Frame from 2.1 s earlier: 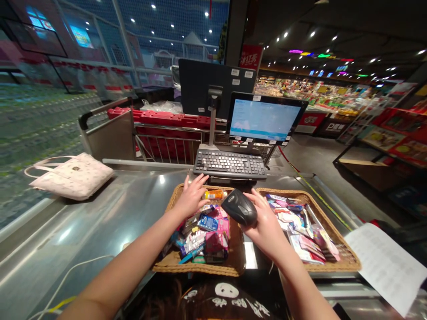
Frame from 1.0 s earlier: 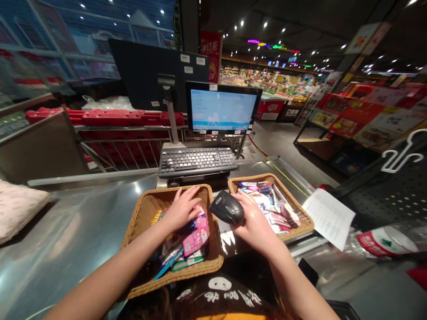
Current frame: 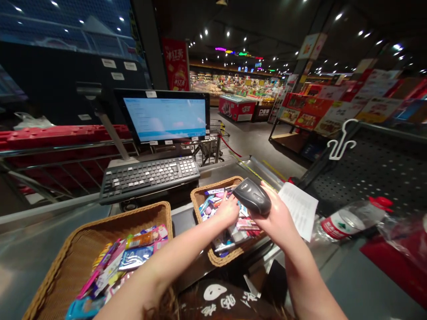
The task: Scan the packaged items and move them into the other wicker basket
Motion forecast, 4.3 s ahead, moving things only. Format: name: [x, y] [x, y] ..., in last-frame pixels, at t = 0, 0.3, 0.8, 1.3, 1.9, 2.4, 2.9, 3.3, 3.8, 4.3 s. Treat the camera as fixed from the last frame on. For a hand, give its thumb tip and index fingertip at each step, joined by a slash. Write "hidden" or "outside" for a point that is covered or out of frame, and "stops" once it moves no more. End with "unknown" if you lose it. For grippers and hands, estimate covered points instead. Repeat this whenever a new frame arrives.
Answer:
black handheld barcode scanner: [252, 196] [254, 194] [249, 194] [226, 193] [178, 208] [157, 221] [147, 225] [137, 231] [123, 246] [124, 249]
white and purple candy stick: hidden hidden [213, 195] [195, 191] [146, 183] [116, 188] [107, 197] [98, 217] [96, 249] [104, 279]
right hand: [251, 209]/[251, 190] [254, 206]/[253, 190] [248, 206]/[247, 187] [227, 208]/[224, 187] [184, 225]/[175, 204] [165, 238]/[152, 218] [156, 242]/[143, 222] [146, 247]/[132, 229] [134, 260]/[121, 243] [134, 264]/[122, 246]

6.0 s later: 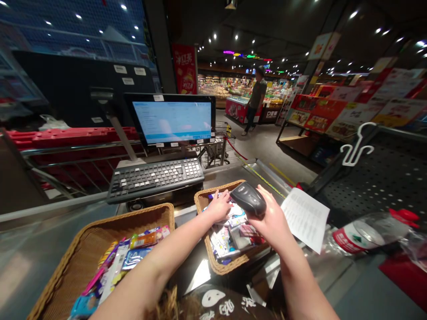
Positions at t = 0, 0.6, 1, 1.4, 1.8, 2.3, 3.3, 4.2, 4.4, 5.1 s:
black handheld barcode scanner: [248, 198] [246, 198] [231, 196] [205, 201] [177, 200] [153, 211] [140, 230] [145, 233] [161, 231] [250, 196]
pale yellow candy packet: hidden [230, 205] [207, 200] [172, 190] [156, 186] [139, 188] [119, 217] [117, 263] [118, 260] [120, 252]
left hand: [229, 218]/[230, 211] [227, 218]/[232, 206] [204, 203]/[206, 196] [153, 197]/[157, 191] [130, 194]/[137, 189] [110, 199]/[117, 192] [97, 237]/[95, 230] [116, 247]/[111, 243] [133, 236]/[128, 230] [211, 210]/[208, 204]
right hand: [250, 212]/[249, 193] [247, 210]/[247, 191] [230, 210]/[231, 190] [205, 215]/[203, 193] [179, 218]/[172, 194] [158, 228]/[152, 205] [145, 247]/[136, 232] [151, 249]/[142, 232] [164, 247]/[158, 229] [244, 207]/[247, 195]

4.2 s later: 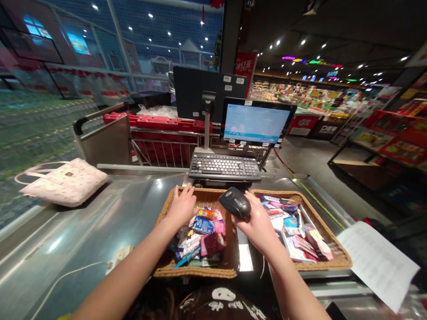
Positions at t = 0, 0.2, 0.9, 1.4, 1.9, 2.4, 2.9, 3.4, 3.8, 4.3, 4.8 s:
black handheld barcode scanner: [235, 203] [249, 206] [340, 203] [337, 199] [340, 199] [335, 198] [333, 203] [340, 206] [345, 206] [325, 195] [263, 182]
white and red flat chocolate pack: hidden hidden hidden hidden hidden [283, 216] [279, 214] [281, 218] [286, 213] [271, 185] [229, 169]
left hand: [199, 207]/[195, 203] [213, 204]/[209, 198] [272, 207]/[267, 201] [279, 211]/[278, 210] [288, 219]/[288, 218] [284, 233]/[277, 208] [280, 231]/[275, 206] [275, 233]/[277, 209] [284, 226]/[282, 204] [266, 198]/[268, 176] [223, 182]/[225, 159]
right hand: [239, 216]/[233, 201] [251, 218]/[246, 203] [332, 212]/[333, 202] [333, 207]/[336, 193] [336, 207]/[338, 194] [333, 208]/[334, 194] [330, 213]/[333, 197] [337, 217]/[338, 202] [341, 216]/[343, 200] [321, 206]/[325, 189] [264, 195]/[262, 179]

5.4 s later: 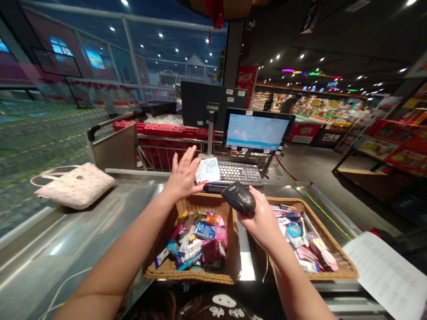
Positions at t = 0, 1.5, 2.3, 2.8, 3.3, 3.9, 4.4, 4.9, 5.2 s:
black handheld barcode scanner: [239, 198] [231, 214] [324, 214] [351, 214] [349, 210] [329, 199] [299, 187] [261, 192] [244, 198]
white and red flat chocolate pack: [207, 171] [190, 221] [188, 215] stops
white and purple candy stick: hidden hidden hidden hidden [295, 212] [280, 196] [255, 180] [232, 176] [220, 179]
left hand: [203, 184]/[202, 162] [195, 225]/[188, 215] [295, 229]/[291, 218] [301, 240]/[299, 235] [289, 230]/[287, 227] [264, 195]/[264, 194] [240, 181]/[240, 178] [218, 180]/[219, 177] [205, 182]/[206, 179]
right hand: [241, 211]/[237, 197] [237, 227]/[230, 214] [320, 224]/[322, 208] [345, 222]/[345, 216] [341, 218]/[342, 210] [323, 210]/[327, 196] [295, 199]/[297, 181] [263, 205]/[259, 189] [248, 212]/[241, 200]

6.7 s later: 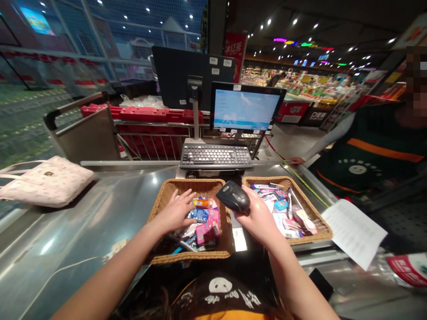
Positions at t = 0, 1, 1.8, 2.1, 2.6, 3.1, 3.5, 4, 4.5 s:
black handheld barcode scanner: [234, 197] [336, 199] [328, 188] [327, 180] [298, 168] [262, 175] [246, 180] [236, 188] [237, 195]
light blue candy stick: hidden [286, 202] [287, 191] [283, 168] [262, 154] [234, 152] [222, 155] [211, 170] [206, 206]
left hand: [195, 221]/[196, 212] [285, 208]/[281, 204] [280, 193]/[280, 191] [272, 169]/[276, 166] [250, 156]/[255, 152] [222, 155]/[227, 151] [211, 158]/[215, 153] [200, 173]/[204, 169] [199, 208]/[199, 206]
right hand: [239, 211]/[232, 197] [332, 209]/[336, 194] [324, 196]/[325, 184] [320, 187]/[324, 176] [296, 179]/[298, 160] [263, 187]/[261, 169] [247, 192]/[243, 176] [240, 202]/[234, 188] [240, 208]/[234, 194]

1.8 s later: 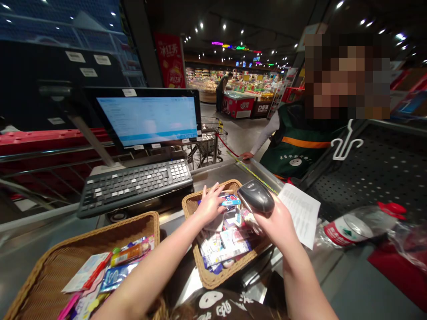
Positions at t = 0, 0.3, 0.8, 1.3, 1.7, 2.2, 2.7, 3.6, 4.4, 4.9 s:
black handheld barcode scanner: [256, 197] [249, 192] [199, 201] [147, 229] [116, 250] [110, 265] [121, 271] [196, 239] [259, 209] [260, 205]
light blue candy stick: [230, 203] [213, 184] [173, 180] [127, 190] [106, 201] [100, 224] [118, 273] hidden hidden hidden
left hand: [224, 207]/[225, 204] [201, 189]/[206, 183] [157, 187]/[164, 179] [107, 201]/[116, 191] [87, 212]/[93, 202] [81, 237]/[88, 227] [107, 280]/[109, 275] [173, 248]/[175, 230] [218, 236]/[226, 213] [220, 237]/[237, 233]
right hand: [254, 208]/[254, 193] [243, 204]/[247, 187] [198, 217]/[196, 189] [152, 249]/[142, 222] [122, 270]/[107, 247] [116, 289]/[103, 269] [126, 294]/[116, 271] [199, 260]/[196, 230] [256, 223]/[255, 207] [259, 218]/[257, 202]

